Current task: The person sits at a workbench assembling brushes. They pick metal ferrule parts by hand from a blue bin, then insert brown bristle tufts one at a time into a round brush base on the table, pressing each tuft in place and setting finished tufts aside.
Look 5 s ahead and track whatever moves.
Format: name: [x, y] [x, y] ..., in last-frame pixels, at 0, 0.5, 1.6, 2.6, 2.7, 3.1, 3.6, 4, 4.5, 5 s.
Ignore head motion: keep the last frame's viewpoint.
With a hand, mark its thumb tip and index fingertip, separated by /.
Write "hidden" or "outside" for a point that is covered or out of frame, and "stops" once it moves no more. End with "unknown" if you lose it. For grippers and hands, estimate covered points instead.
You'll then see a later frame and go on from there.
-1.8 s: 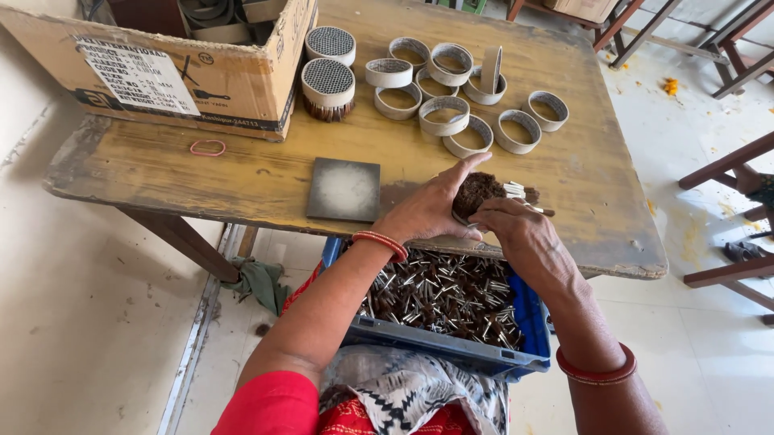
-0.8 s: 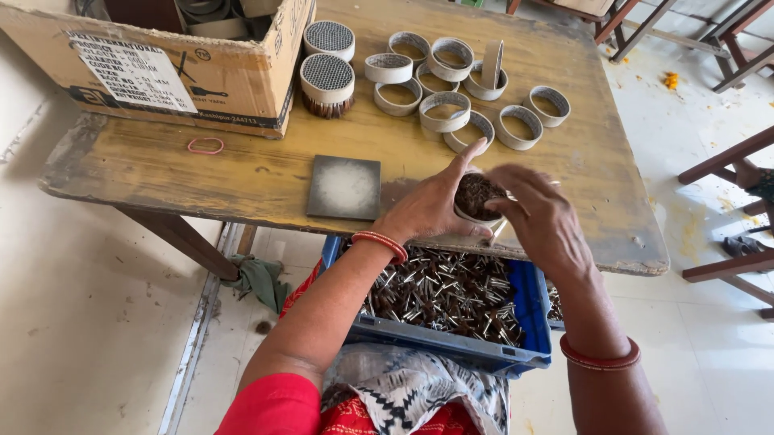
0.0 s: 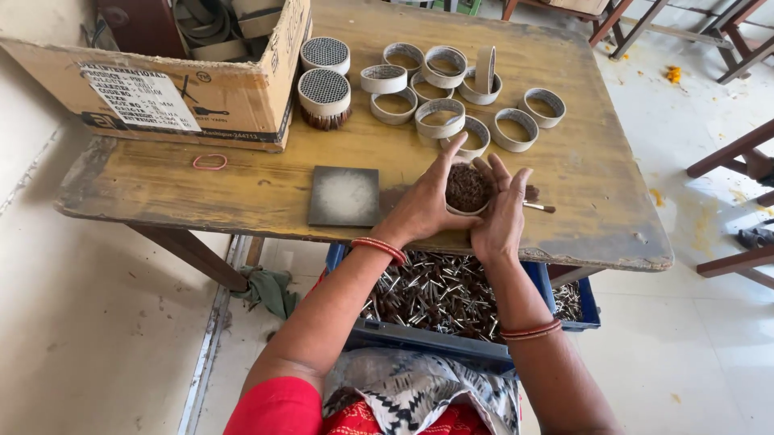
brown bristle tuft with metal ferrule: [539, 207] [539, 207] [539, 207] [539, 207] [539, 207] [539, 207] [533, 210] [528, 212] [509, 222] [509, 222]
brown bristle tuft with metal ferrule: hidden hidden hidden hidden hidden hidden hidden [526, 206] [523, 226] [512, 218]
left hand: [481, 225]/[457, 130] [477, 231]/[452, 134] [448, 224]/[443, 159] [464, 244]/[476, 163] [464, 244]/[486, 175] [468, 238]/[486, 180] [476, 223]/[457, 146] [478, 202]/[454, 143] stops
right hand: [535, 173]/[493, 154] [449, 210]/[470, 149] [456, 232]/[477, 160] [484, 228]/[477, 196] [479, 230]/[468, 199] [491, 226]/[468, 198] [517, 206]/[524, 176] [534, 223]/[541, 221] [539, 233]/[536, 217] [529, 225]/[529, 214]

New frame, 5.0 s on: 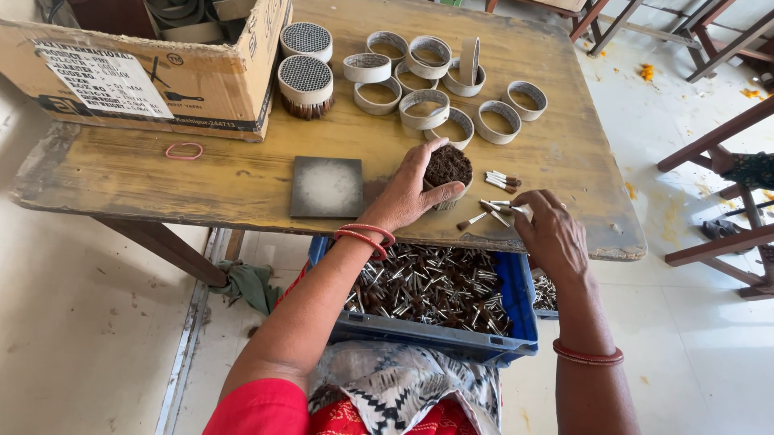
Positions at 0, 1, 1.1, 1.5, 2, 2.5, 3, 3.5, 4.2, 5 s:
brown bristle tuft with metal ferrule: [495, 214] [485, 212] [486, 210] [489, 208] [470, 201] hidden hidden hidden hidden hidden
left hand: [462, 189]/[443, 139] [460, 183]/[440, 137] [459, 182]/[439, 138] [457, 181]/[428, 133] [466, 217]/[443, 121] [462, 226]/[464, 152] [469, 219]/[446, 130] [468, 223]/[445, 128] [462, 228]/[458, 133] [458, 177]/[434, 123]
right hand: [516, 216]/[517, 205] [515, 227]/[487, 213] [507, 228]/[483, 215] [492, 221]/[495, 210] [477, 207]/[472, 194] [466, 200]/[456, 196] [470, 202]/[464, 196] [475, 230]/[477, 220] [466, 206]/[466, 199] [486, 207]/[489, 201]

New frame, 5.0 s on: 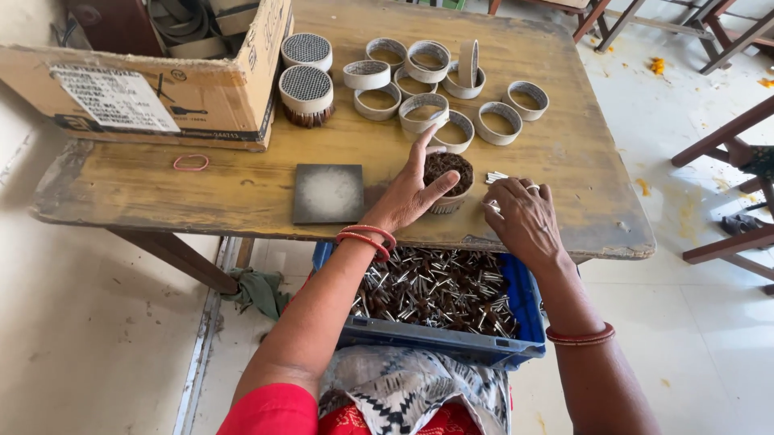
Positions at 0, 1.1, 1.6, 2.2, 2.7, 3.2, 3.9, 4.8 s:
ring packed with brown bristle tufts: [446, 181] [448, 181] [448, 180] [450, 191] [453, 187] [446, 191] [424, 177] [421, 178]
brown bristle tuft with metal ferrule: [495, 209] [460, 186] hidden hidden hidden hidden hidden hidden
left hand: [458, 178]/[433, 125] [456, 217]/[450, 134] [461, 217]/[442, 126] [448, 207]/[434, 144] [451, 201]/[446, 152] [436, 208]/[431, 150] [426, 153]/[421, 145] [420, 155]/[418, 146]
right hand: [488, 208]/[491, 201] [469, 208]/[454, 187] [458, 201]/[454, 191] [457, 209]/[473, 140] [453, 212]/[459, 156] [448, 222]/[464, 165] [420, 220]/[430, 144] [417, 219]/[423, 147]

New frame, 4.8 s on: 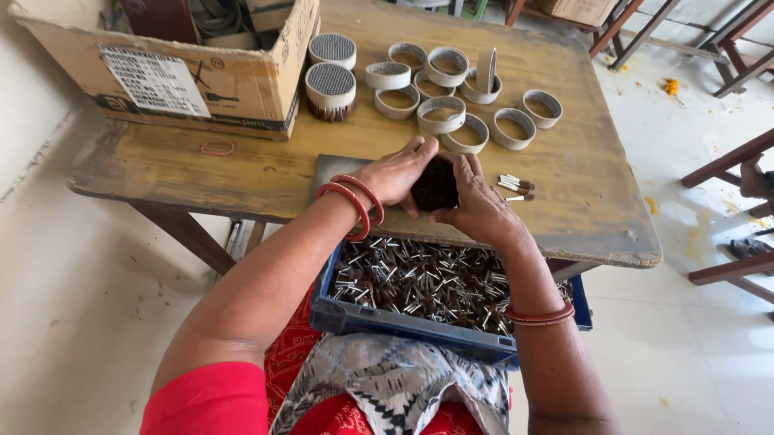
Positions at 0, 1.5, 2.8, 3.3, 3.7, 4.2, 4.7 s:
ring packed with brown bristle tufts: [435, 185] [435, 182] [345, 154] [349, 153] [343, 156] [349, 162] [343, 133]
left hand: [435, 164]/[433, 156] [421, 207]/[420, 162] [363, 171]/[330, 130] [366, 169]/[333, 131] [366, 180]/[323, 126] [366, 188]/[342, 136] [370, 175]/[335, 95]
right hand: [430, 224]/[439, 155] [438, 206]/[447, 159] [470, 268]/[568, 181] outside [374, 359]/[364, 342] [380, 264]/[382, 237] [423, 230]/[423, 221]

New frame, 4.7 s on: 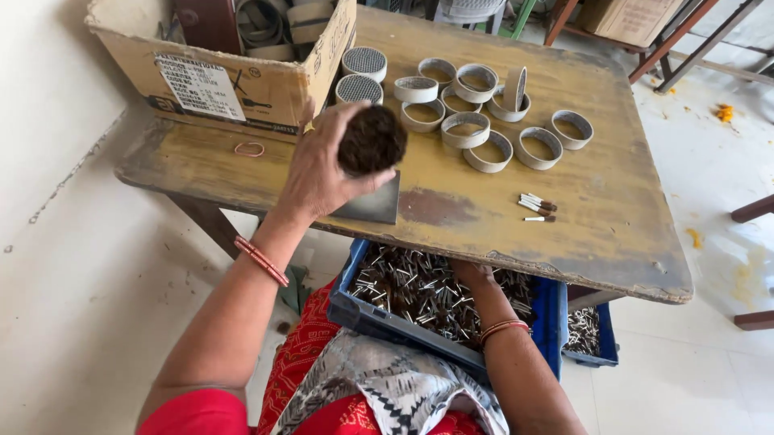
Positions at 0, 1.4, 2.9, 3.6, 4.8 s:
ring packed with brown bristle tufts: [371, 141] [376, 175] [378, 172] [382, 183] [365, 120]
left hand: [394, 183]/[366, 105] [390, 204]/[357, 137] [391, 201]/[372, 140] [394, 212]/[380, 153] [383, 156]/[361, 87]

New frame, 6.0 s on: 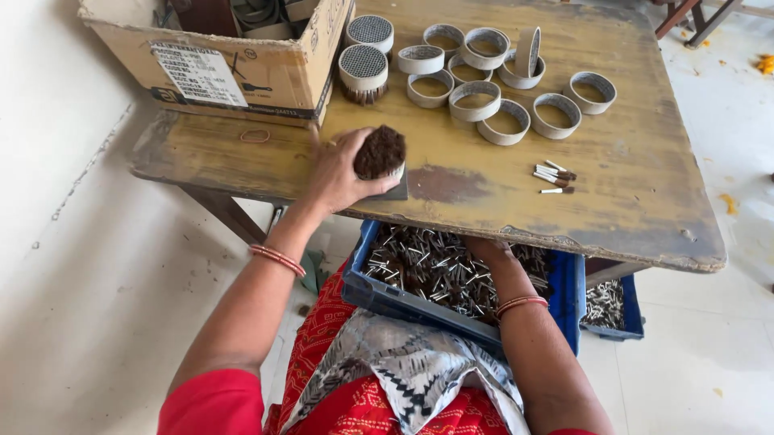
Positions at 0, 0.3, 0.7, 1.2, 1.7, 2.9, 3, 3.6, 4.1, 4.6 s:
ring packed with brown bristle tufts: [380, 157] [371, 143] [374, 160] [377, 126] [369, 157] [370, 147] [374, 164] [367, 145] [361, 120] [382, 165]
left hand: [394, 184]/[381, 122] [390, 166]/[357, 117] [393, 187]/[375, 132] [401, 170]/[369, 90] [388, 186]/[366, 131] [390, 181]/[349, 118] [392, 192]/[351, 121] [387, 175]/[346, 113] [373, 143]/[360, 93] [399, 201]/[383, 139]

